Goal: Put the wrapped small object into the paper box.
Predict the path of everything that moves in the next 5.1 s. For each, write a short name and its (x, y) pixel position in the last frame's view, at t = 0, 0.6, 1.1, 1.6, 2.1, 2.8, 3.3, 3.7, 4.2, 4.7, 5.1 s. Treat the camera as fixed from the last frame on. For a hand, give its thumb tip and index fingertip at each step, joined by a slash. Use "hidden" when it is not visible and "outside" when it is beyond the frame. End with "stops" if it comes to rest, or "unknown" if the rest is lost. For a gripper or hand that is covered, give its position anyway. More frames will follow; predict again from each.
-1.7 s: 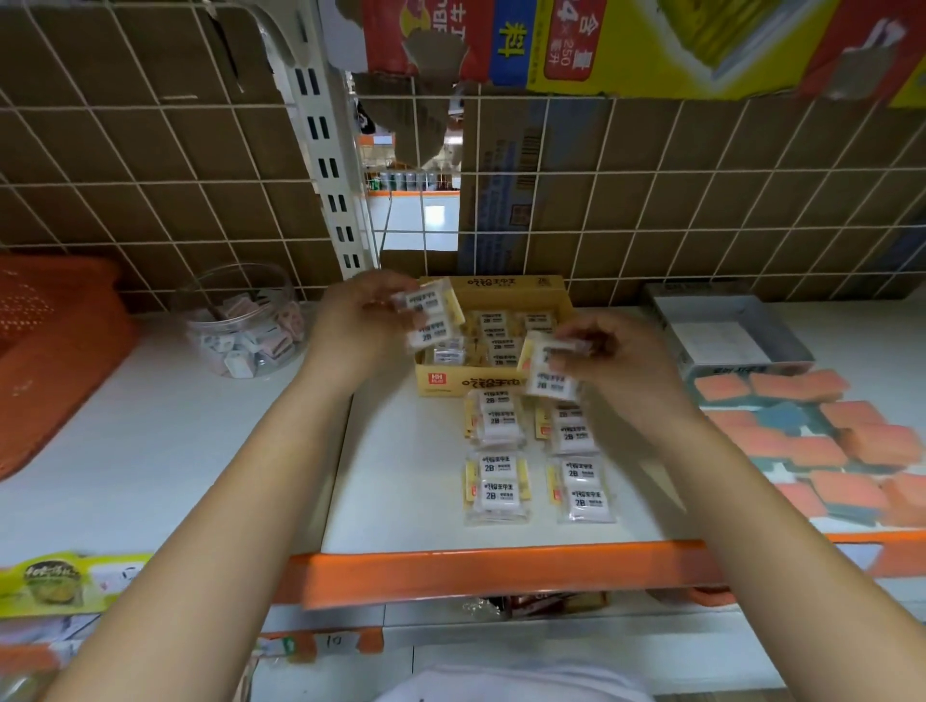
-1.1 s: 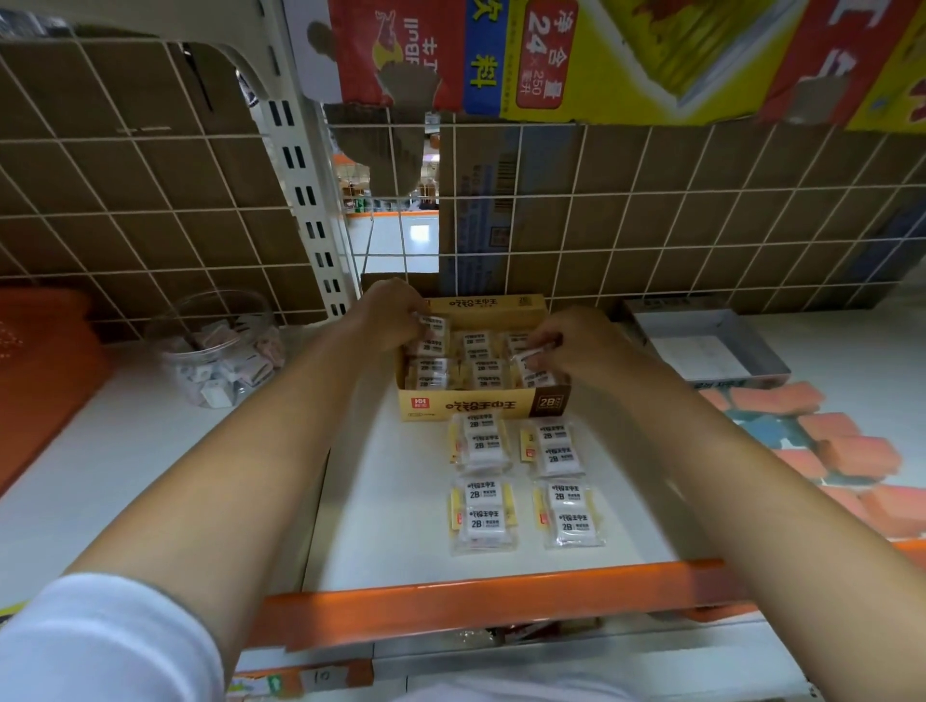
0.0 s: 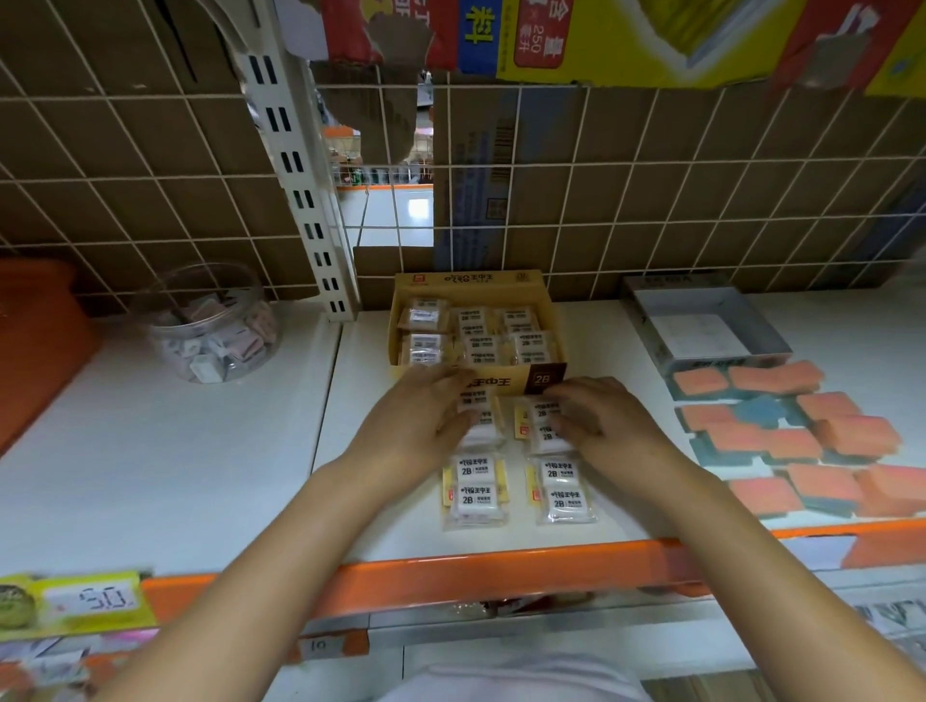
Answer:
wrapped white 2B eraser: (480, 415) (469, 361) (472, 309) stops
wrapped white 2B eraser: (547, 426) (554, 381) (522, 308) (516, 314) (518, 315) (523, 316) (523, 316) hidden hidden hidden hidden
wrapped white 2B eraser: (475, 486) (475, 486) (475, 486) (475, 486) (475, 486) (476, 485) (469, 444) (429, 300) (427, 307) (420, 304) (420, 304)
wrapped white 2B eraser: (561, 488) (561, 488) (561, 488) (561, 488) (561, 488) (563, 494) (566, 445) (529, 302) (517, 306) stops
left hand: (475, 407)/(479, 378) (479, 363)/(482, 326) (468, 302)/(477, 281) (456, 299)/(460, 284) (434, 314)/(440, 302) (479, 473)/(464, 430) (459, 450)/(452, 416) (424, 289)/(418, 268) (430, 295)/(434, 286) (445, 392)/(455, 376) (469, 430)/(468, 395)
right hand: (548, 408)/(535, 382) (552, 381)/(552, 345) (520, 304)/(516, 280) (519, 301)/(512, 290) (524, 301)/(515, 298) (566, 484)/(551, 447) (570, 443)/(569, 417) (534, 285)/(528, 267) (506, 306)/(509, 307) (561, 385)/(550, 384) (558, 426)/(545, 391)

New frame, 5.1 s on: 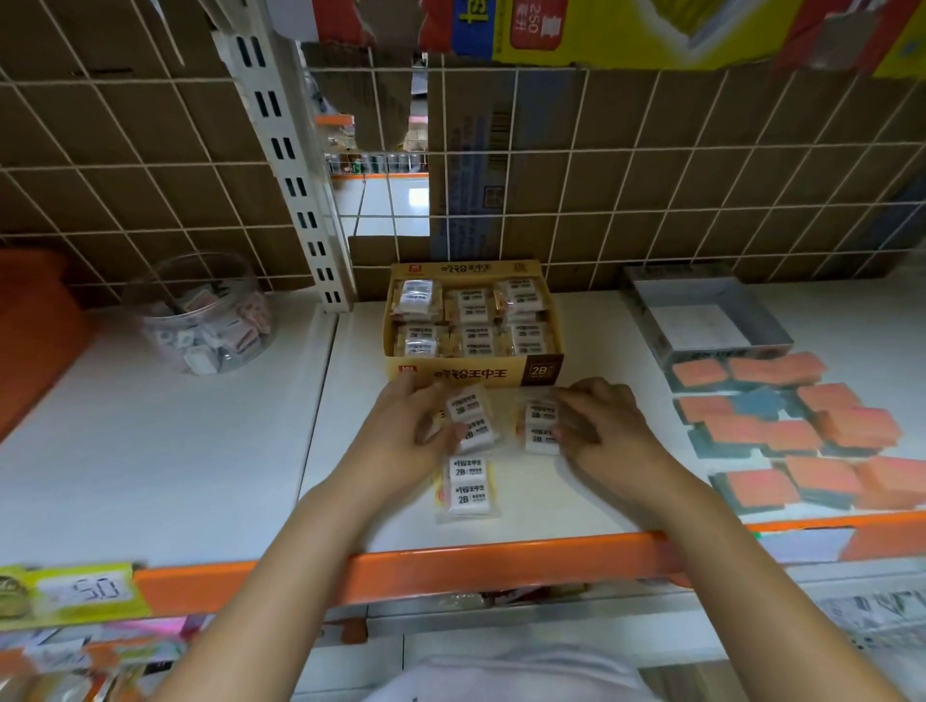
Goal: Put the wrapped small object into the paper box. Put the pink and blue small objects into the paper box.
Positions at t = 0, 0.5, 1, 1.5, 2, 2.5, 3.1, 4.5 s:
wrapped white 2B eraser: (470, 418) (424, 351) (417, 329) (419, 332) (410, 333) stops
wrapped white 2B eraser: (541, 426) (516, 347) (474, 300) (474, 302) (466, 296) stops
wrapped white 2B eraser: (466, 485) (466, 485) (466, 485) (466, 485) (467, 483) (462, 484) (474, 313) (460, 334)
wrapped white 2B eraser: hidden (469, 417) (469, 417) (469, 417) (468, 418) (475, 426) (535, 313) (515, 330)
left hand: (464, 421)/(464, 386) (416, 358)/(418, 316) (415, 329)/(414, 305) (411, 318)/(419, 305) (452, 461)/(444, 433) (460, 485)/(450, 459) (470, 303)/(469, 278) (437, 390)/(426, 331)
right hand: (554, 417)/(542, 382) (525, 353)/(527, 319) (479, 287)/(477, 274) (481, 278)/(481, 273) (483, 406)/(463, 392) (480, 426)/(477, 405) (545, 307)/(548, 281) (517, 379)/(522, 334)

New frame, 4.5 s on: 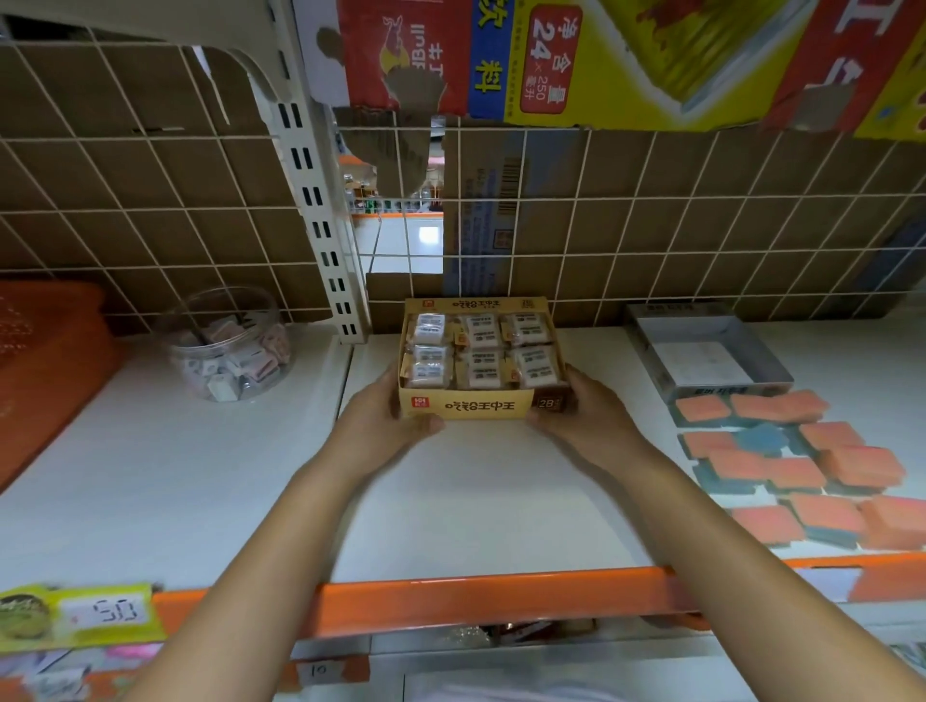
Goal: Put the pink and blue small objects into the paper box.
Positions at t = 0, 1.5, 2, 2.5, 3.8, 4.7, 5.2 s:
yellow cardboard display box: (480, 362) (424, 361) stops
pink eraser: (702, 408) (702, 408) (702, 408) (706, 407) (700, 328) (662, 338) (662, 337)
pink eraser: (757, 407) (757, 407) (757, 407) (760, 407) (749, 333) (694, 339) (685, 338)
left hand: (447, 421)/(439, 364) (613, 420)/(594, 354) (698, 408)/(696, 383) (704, 413)/(700, 389) (704, 328)/(705, 316) (654, 349)/(642, 313) (642, 333)/(641, 303)
right hand: (525, 411)/(529, 368) (702, 397)/(675, 358) (799, 397)/(765, 385) (773, 413)/(744, 384) (737, 333)/(739, 321) (703, 340)/(689, 333) (696, 339)/(680, 334)

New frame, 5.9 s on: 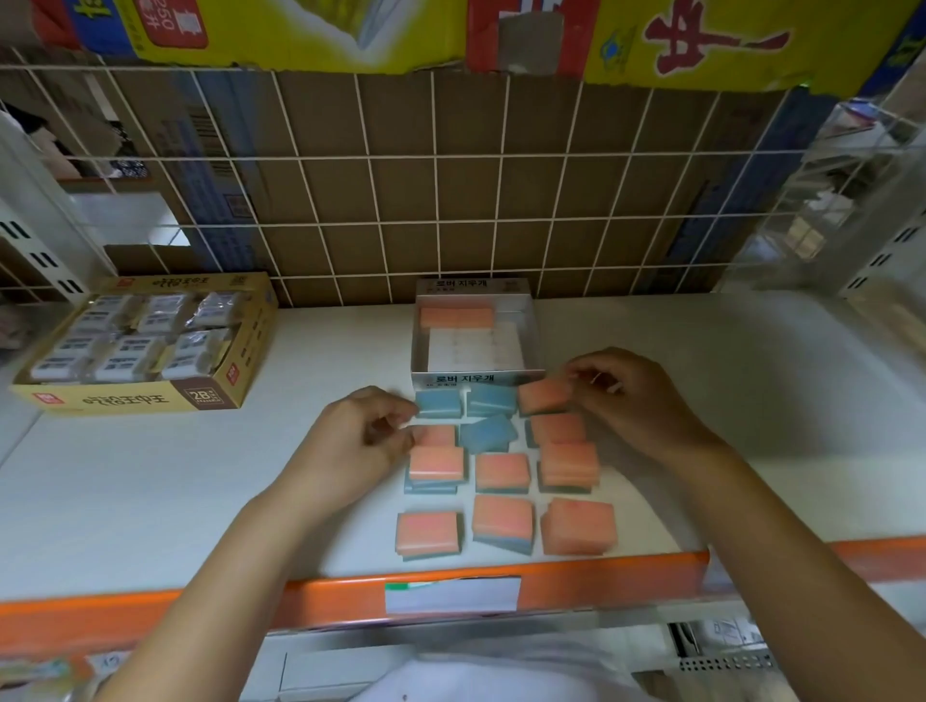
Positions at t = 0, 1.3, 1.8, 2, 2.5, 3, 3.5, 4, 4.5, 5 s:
pink eraser: (433, 436) (445, 367) (450, 359) (439, 324) (435, 337) (438, 333) (449, 334) (450, 336) (441, 337) (441, 337)
pink eraser: (546, 392) (526, 373) (493, 348) (524, 320) (506, 318) (503, 316) (505, 314) (502, 314) (512, 316) (512, 316)
left hand: (419, 427)/(423, 415) (423, 374)/(432, 339) (455, 382)/(445, 340) (446, 340)/(434, 300) (423, 319)/(419, 320) (422, 314)/(416, 306) (444, 331)/(432, 317) (439, 334)/(439, 327) (430, 344)/(443, 338) (449, 484)/(453, 451)
right hand: (567, 378)/(555, 369) (515, 346)/(494, 337) (483, 349)/(479, 317) (515, 319)/(514, 284) (497, 313)/(497, 305) (504, 298)/(506, 289) (522, 320)/(509, 302) (521, 315)/(508, 307) (530, 317)/(512, 304) (551, 388)/(542, 389)

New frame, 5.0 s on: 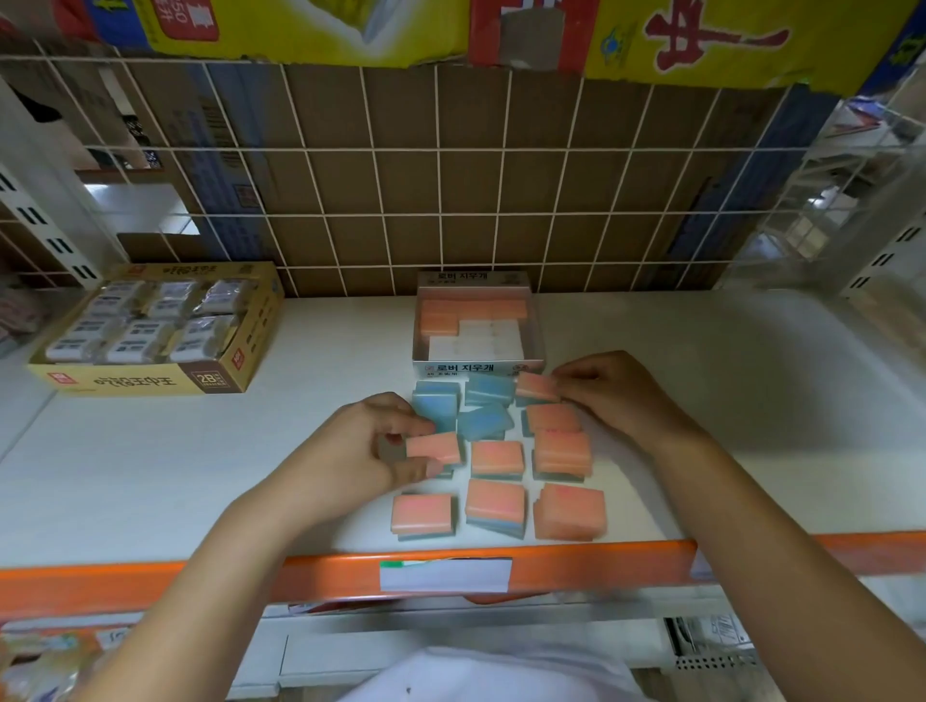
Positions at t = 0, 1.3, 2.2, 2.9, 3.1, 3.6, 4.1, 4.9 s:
pink eraser: (433, 449) (448, 300) (481, 310) (483, 321) (484, 321) (475, 324) stops
pink eraser: (537, 385) (532, 307) (524, 315) (513, 319) stops
pink eraser: (496, 456) (496, 456) (496, 456) (496, 456) (496, 456) (496, 456) (502, 457) (462, 357)
pink eraser: (551, 418) (551, 418) (551, 418) (551, 418) (551, 418) (551, 418) (552, 417) (536, 357)
left hand: (444, 468)/(449, 437) (460, 308)/(442, 283) (498, 316)/(475, 311) (465, 328)/(468, 328) (467, 325)/(471, 322) (456, 402)/(473, 402) (508, 457)/(514, 422) (456, 367)/(460, 326)
right hand: (547, 379)/(539, 380) (541, 300)/(535, 283) (533, 306)/(531, 296) (516, 306)/(512, 305) (518, 311)/(525, 288) (556, 383)/(546, 382) (562, 408)/(553, 399) (545, 354)/(541, 343)

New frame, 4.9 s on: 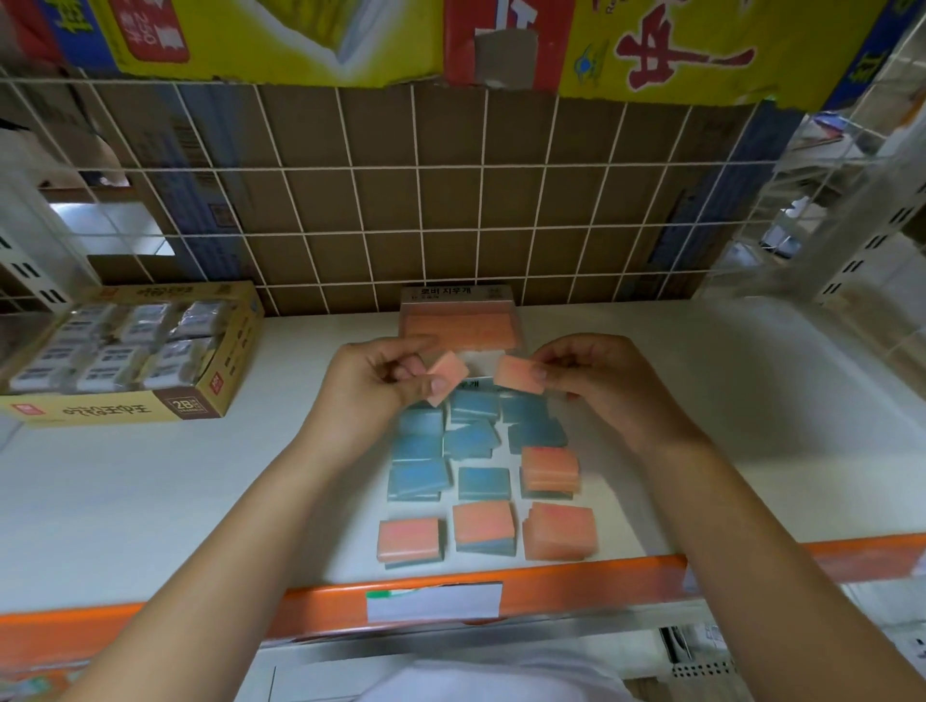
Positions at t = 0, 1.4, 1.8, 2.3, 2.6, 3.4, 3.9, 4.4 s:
pink eraser: (446, 375) (429, 358) (428, 358) (423, 358) (423, 358) (423, 358) (423, 358) hidden
pink eraser: (521, 373) (466, 356) stops
pink eraser: (550, 466) (550, 466) (550, 466) (550, 466) (550, 466) (521, 441) (434, 393) (426, 356)
pink eraser: hidden hidden hidden hidden hidden (578, 450) (524, 408) (502, 350)
left hand: (440, 386)/(443, 344) (418, 350)/(434, 352) (419, 355)/(434, 355) (466, 408)/(478, 384) (518, 463)/(521, 431) (506, 451)/(520, 433) (422, 401)/(427, 376) (412, 352)/(424, 352)
right hand: (529, 370)/(525, 359) (473, 341)/(471, 342) (461, 351)/(456, 342) (549, 404)/(540, 400) (552, 470)/(551, 446) (581, 461)/(592, 441) (527, 414)/(529, 396) (496, 345)/(497, 336)

